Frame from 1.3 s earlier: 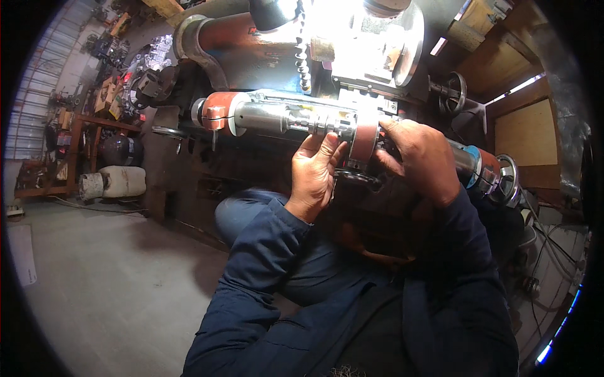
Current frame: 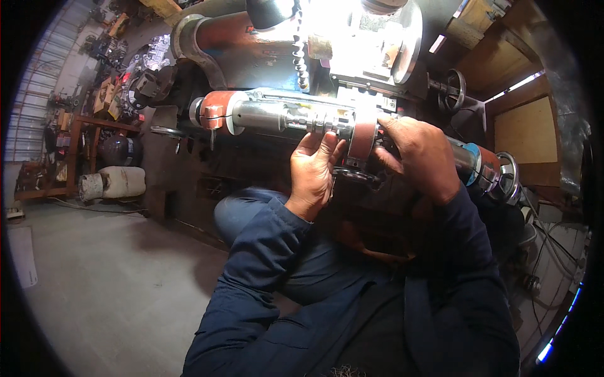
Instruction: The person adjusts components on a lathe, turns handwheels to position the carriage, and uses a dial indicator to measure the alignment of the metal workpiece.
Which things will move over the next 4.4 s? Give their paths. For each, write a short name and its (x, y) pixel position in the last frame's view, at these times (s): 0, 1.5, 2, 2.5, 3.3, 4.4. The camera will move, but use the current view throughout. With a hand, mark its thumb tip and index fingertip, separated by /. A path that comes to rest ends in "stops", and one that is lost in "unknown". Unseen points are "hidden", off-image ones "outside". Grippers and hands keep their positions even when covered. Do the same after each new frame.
right hand: (385, 150)/(385, 120) (386, 147)/(386, 119) (384, 152)/(387, 117) (445, 167)/(470, 125) (514, 164)/(516, 156) (514, 165)/(517, 157)

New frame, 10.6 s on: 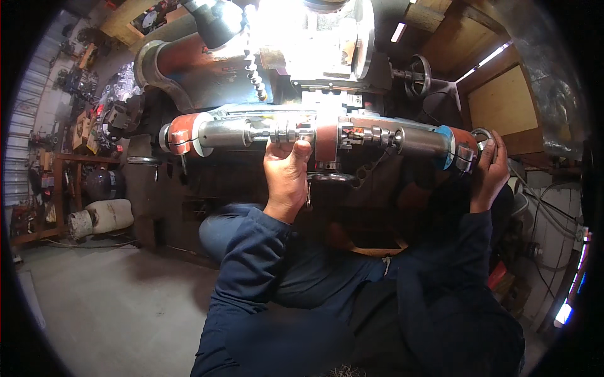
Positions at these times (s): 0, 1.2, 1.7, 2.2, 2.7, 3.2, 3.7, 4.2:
round metal adjustment knob: (165, 138) (165, 138) (165, 138) (165, 138) (175, 133) (181, 130) (170, 132) (169, 134)
left hand: (302, 143)/(297, 125) (301, 143)/(297, 125) (301, 144)/(295, 125) (263, 148)/(249, 146) (154, 139)/(164, 123) (173, 119)/(171, 111) (162, 137)/(156, 117) (156, 135)/(160, 115)
right hand: (492, 140)/(494, 131) (492, 140)/(493, 131) (491, 139)/(492, 129) (488, 167)/(483, 164) (495, 139)/(488, 134) (485, 127)/(476, 112) (484, 129)/(476, 112) (484, 132)/(475, 114)

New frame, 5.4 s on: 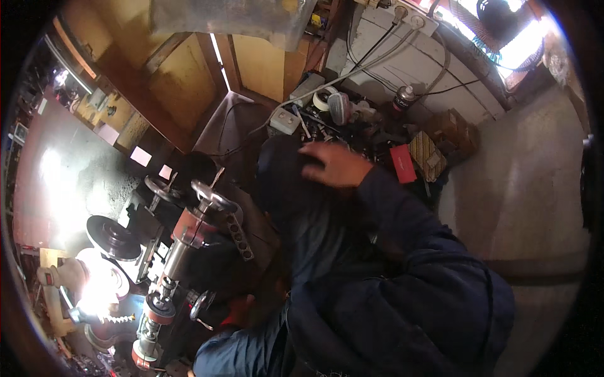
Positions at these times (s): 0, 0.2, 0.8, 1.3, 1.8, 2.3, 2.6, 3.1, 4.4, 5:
dial indicator on magnetic stand: hidden hidden (362, 93) (406, 104) (211, 279) (112, 313) (119, 305) (126, 313) (127, 330) (124, 320)
left hand: (184, 360)/(168, 371) (210, 353)/(188, 368) (220, 341)/(196, 347) (227, 314)/(214, 308) (234, 292)/(211, 283) (141, 346)/(124, 343) (147, 339)/(131, 339) (145, 346)/(131, 340) (116, 324)/(113, 320) (111, 313)/(111, 314)
right hand: (311, 157)/(312, 137) (370, 85)/(373, 84) (355, 99)/(367, 85) (386, 94)/(410, 94) (219, 292)/(172, 265) (132, 324)/(122, 315) (140, 315)/(134, 306) (143, 329)/(135, 317) (136, 337)/(128, 322) (132, 331)/(112, 318)

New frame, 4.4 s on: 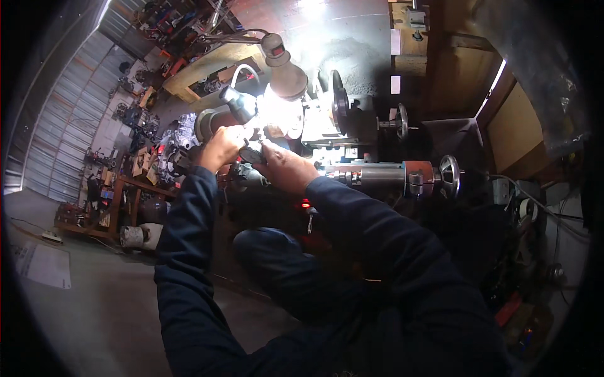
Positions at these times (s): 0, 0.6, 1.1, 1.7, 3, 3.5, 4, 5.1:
dial indicator on magnetic stand: (251, 154) (259, 145) (270, 139) (275, 137) (264, 142) (258, 145) (257, 145) (275, 141)
left hand: (244, 140)/(246, 136) (249, 131)/(246, 131) (256, 128)/(255, 126) (255, 131)/(254, 122) (249, 137)/(251, 129) (244, 137)/(246, 132) (243, 139)/(245, 129) (215, 170)/(214, 167)
right hand: (256, 166)/(264, 152) (260, 160)/(258, 135) (265, 155)/(262, 130) (266, 154)/(277, 127) (260, 162)/(263, 132) (256, 162)/(260, 130) (256, 159)/(262, 130) (269, 169)/(283, 164)

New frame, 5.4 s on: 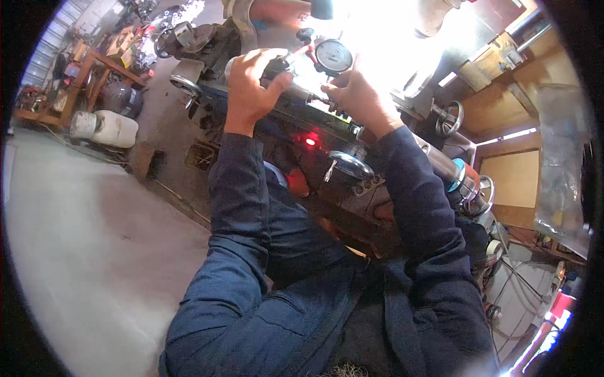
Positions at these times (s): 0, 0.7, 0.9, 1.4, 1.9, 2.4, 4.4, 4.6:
left hand: (283, 68)/(278, 53) (281, 73)/(275, 53) (244, 48)/(244, 46) (235, 49)/(249, 52) (235, 51)/(247, 56) (236, 50)/(250, 56) (231, 63)/(242, 59) (282, 89)/(281, 71)
right hand: (321, 87)/(334, 88) (493, 206)/(493, 201) (477, 204)/(480, 196) (477, 212)/(481, 207) (501, 198)/(495, 194) (481, 192)/(482, 186) (338, 118)/(346, 97) (340, 116)/(349, 98)

